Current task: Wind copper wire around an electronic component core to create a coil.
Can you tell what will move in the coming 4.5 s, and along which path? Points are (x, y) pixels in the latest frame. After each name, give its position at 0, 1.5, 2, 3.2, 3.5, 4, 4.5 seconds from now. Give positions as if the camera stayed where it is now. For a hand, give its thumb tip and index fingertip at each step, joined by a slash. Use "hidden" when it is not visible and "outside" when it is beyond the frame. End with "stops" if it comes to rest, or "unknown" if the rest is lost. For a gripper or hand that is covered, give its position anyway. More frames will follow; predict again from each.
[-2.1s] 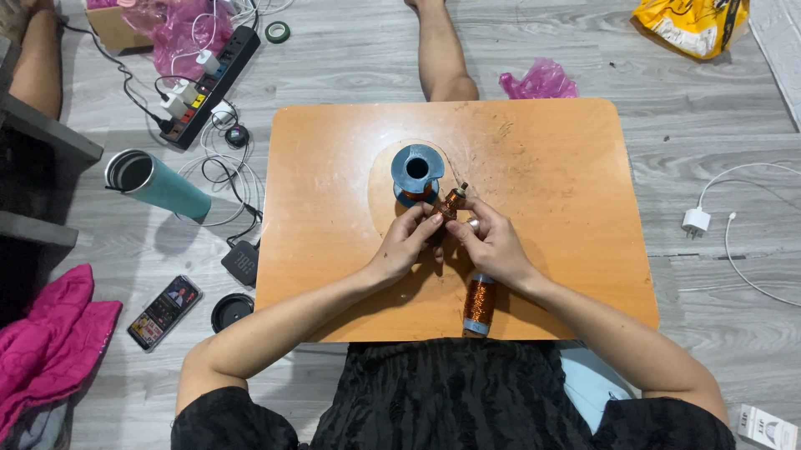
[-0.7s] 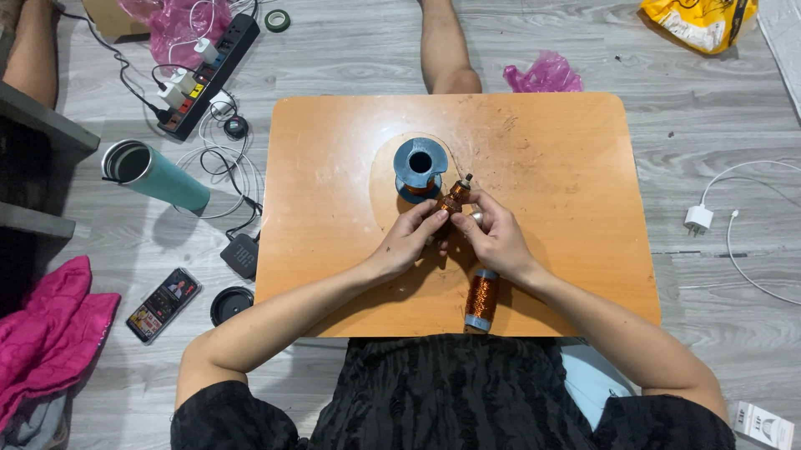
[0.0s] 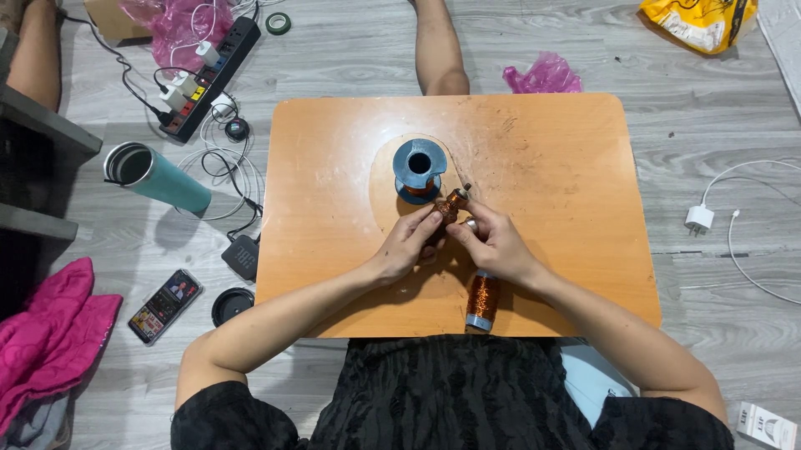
left hand: (437, 216)/(453, 221) (435, 213)/(449, 218) (434, 210)/(456, 212) (425, 203)/(446, 208) (428, 204)/(448, 213) (430, 201)/(443, 220) (437, 212)/(445, 207)

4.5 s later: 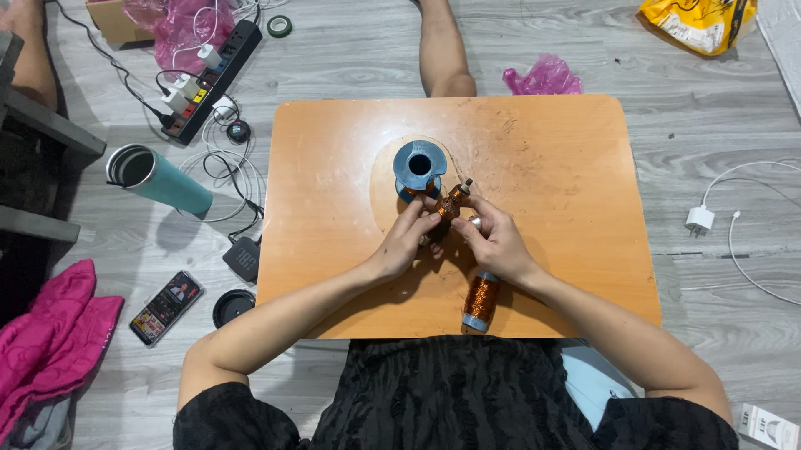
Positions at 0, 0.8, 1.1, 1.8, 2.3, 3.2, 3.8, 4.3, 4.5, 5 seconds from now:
copper-wound core with metal shaft: (447, 211) (444, 212) (447, 214) (449, 214) (440, 229) (451, 222) stops
left hand: (437, 214)/(445, 209) (437, 209)/(447, 214) (438, 210)/(449, 212) (444, 217)/(450, 228) (436, 232)/(449, 232) (448, 225)/(451, 233) (443, 221)/(450, 229) (438, 219)/(449, 226) (443, 221)/(454, 226) (444, 224)/(453, 229)
right hand: (456, 221)/(448, 196) (450, 227)/(440, 199) (450, 225)/(444, 192) (452, 228)/(449, 193) (448, 239)/(443, 208) (452, 233)/(451, 199) stops

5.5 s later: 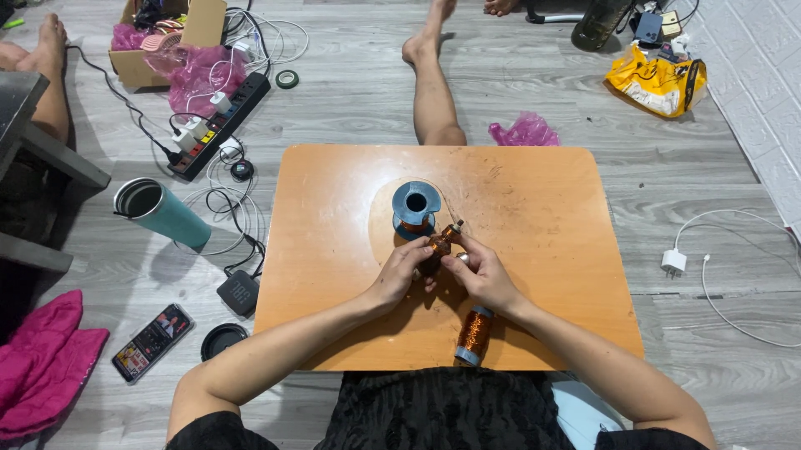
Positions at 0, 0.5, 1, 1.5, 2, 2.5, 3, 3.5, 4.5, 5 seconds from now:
slim spool of copper wire: (474, 335) (474, 335) (474, 335) (474, 335) (474, 335) (474, 335) (474, 335) (474, 335) (461, 314) (462, 316)

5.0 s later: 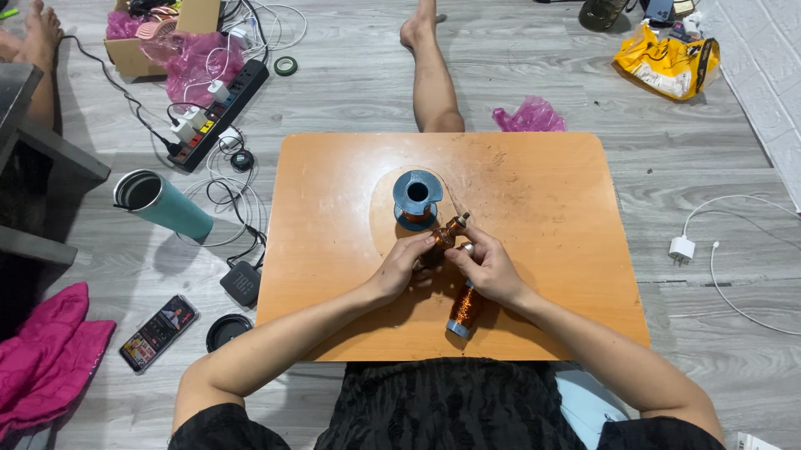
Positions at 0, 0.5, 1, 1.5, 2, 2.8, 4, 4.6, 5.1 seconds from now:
copper-wound core with metal shaft: (443, 239) (446, 237) (441, 245) (449, 242) (450, 240) (442, 238) (428, 225) (437, 243) (441, 236)
slim spool of copper wire: (466, 309) (466, 309) (467, 316) (458, 301) (443, 291) (456, 297) (480, 307) stops
left hand: (433, 239)/(443, 250) (438, 240)/(441, 247) (434, 236)/(450, 240) (436, 242)/(448, 249) (439, 242)/(444, 252) (431, 233)/(437, 252) (425, 229)/(432, 231) (426, 231)/(443, 246) (431, 238)/(443, 247)

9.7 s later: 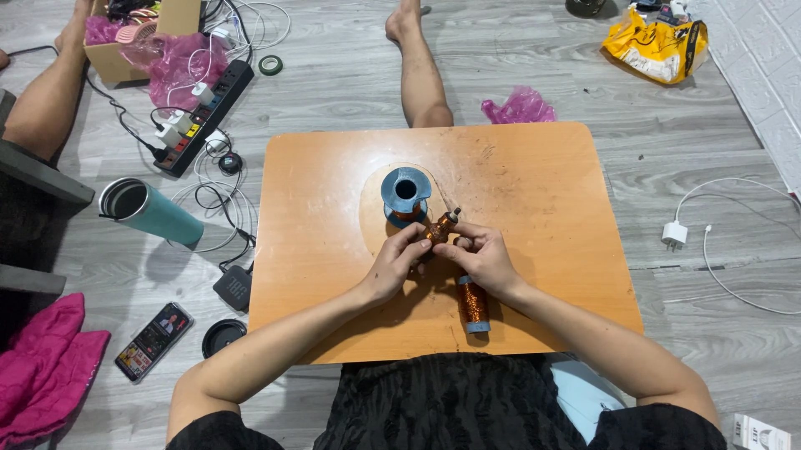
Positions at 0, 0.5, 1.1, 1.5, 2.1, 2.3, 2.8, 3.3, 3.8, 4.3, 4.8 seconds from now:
left hand: (429, 241)/(435, 245) (422, 232)/(429, 240) (426, 236)/(434, 255) (426, 236)/(442, 253) (429, 240)/(431, 254) (430, 235)/(429, 248) (428, 234)/(431, 245) (428, 232)/(434, 244) (433, 238)/(433, 244) (427, 235)/(436, 240) (420, 232)/(425, 231)
right hand: (438, 248)/(438, 222) (438, 244)/(435, 227) (434, 252)/(424, 232) (434, 257)/(425, 233) (437, 250)/(435, 225) (441, 249)/(434, 223) (441, 248)/(432, 219) (441, 243)/(435, 219) (441, 249)/(433, 219) (441, 247)/(434, 216) (441, 250)/(431, 223)

